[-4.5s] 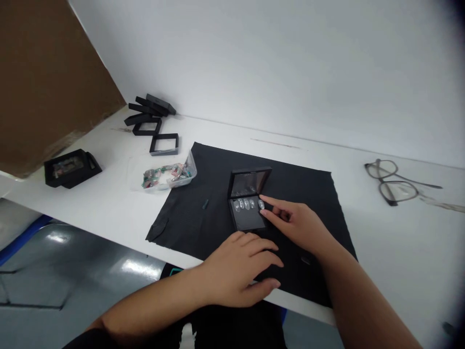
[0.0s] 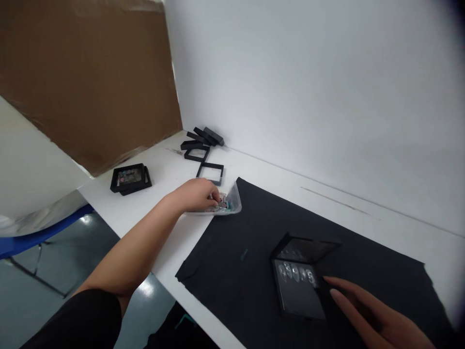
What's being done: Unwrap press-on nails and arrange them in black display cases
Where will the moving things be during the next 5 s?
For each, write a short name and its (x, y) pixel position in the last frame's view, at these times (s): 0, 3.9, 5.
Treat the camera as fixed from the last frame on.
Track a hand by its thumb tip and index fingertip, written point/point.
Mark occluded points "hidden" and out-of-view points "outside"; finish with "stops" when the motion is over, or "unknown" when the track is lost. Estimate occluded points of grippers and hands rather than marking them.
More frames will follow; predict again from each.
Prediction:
silver glitter press-on nail: hidden (251, 206) (313, 319)
left hand: (214, 203)/(218, 203) (251, 212)/(244, 205) outside/(321, 316)
right hand: (333, 295)/(328, 280) (336, 298)/(327, 280) (353, 309)/(338, 290)

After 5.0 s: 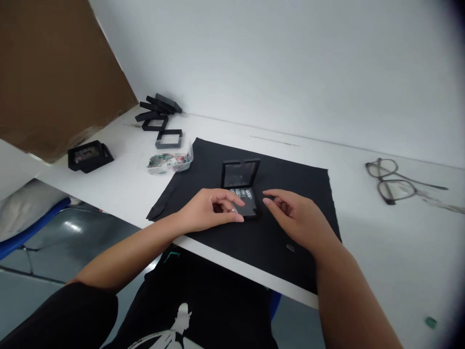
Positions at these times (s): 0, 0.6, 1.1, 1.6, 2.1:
silver glitter press-on nail: (235, 208) (236, 222) (237, 230) (245, 206) (237, 209)
left hand: (246, 220)/(242, 207) (242, 223)/(226, 214) (239, 244)/(231, 216) (234, 242)/(213, 230) (226, 222)/(211, 220)
right hand: (265, 200)/(262, 196) (238, 228)/(236, 214) (238, 237)/(231, 225) (246, 213)/(243, 203) (239, 214)/(234, 204)

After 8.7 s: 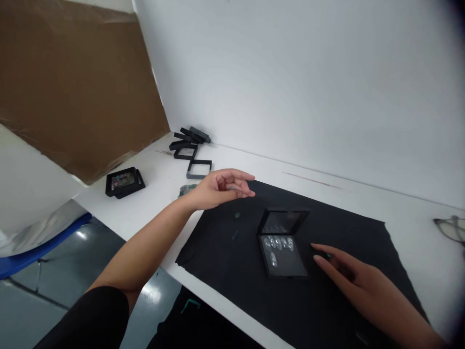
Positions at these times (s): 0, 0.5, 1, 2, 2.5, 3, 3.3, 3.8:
grey press-on nail: (238, 190) (257, 202) (289, 261) (281, 291) (323, 280) (308, 262) (288, 262) (285, 258)
left hand: (244, 196)/(253, 182) (265, 203)/(272, 167) (299, 273)/(294, 193) (276, 297)/(309, 238) (268, 239)/(303, 250) (253, 215)/(270, 220) (263, 224)/(272, 225) (248, 206)/(257, 204)
right hand: (315, 258)/(310, 247) (313, 260)/(308, 248) (316, 260)/(308, 241) (280, 301)/(274, 290) (320, 280)/(318, 269) (309, 266)/(308, 259) (291, 265)/(286, 257) (291, 266)/(288, 256)

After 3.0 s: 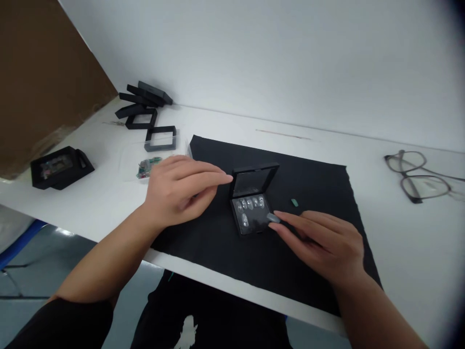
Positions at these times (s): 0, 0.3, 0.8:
grey press-on nail: (273, 217) (257, 220) (255, 217)
left hand: (212, 181)/(230, 183) (225, 190)/(236, 188) (207, 172)/(220, 168)
right hand: (275, 221)/(274, 215) (259, 222)/(256, 215) (259, 224)/(258, 214)

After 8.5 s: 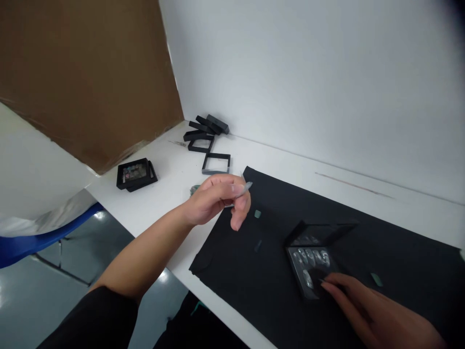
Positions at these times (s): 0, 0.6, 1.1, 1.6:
grey press-on nail: (248, 185) (256, 185) (235, 180) (192, 175)
left hand: (245, 184)/(235, 211) (261, 185)/(257, 201) (239, 176)/(230, 194) (193, 160)/(193, 184)

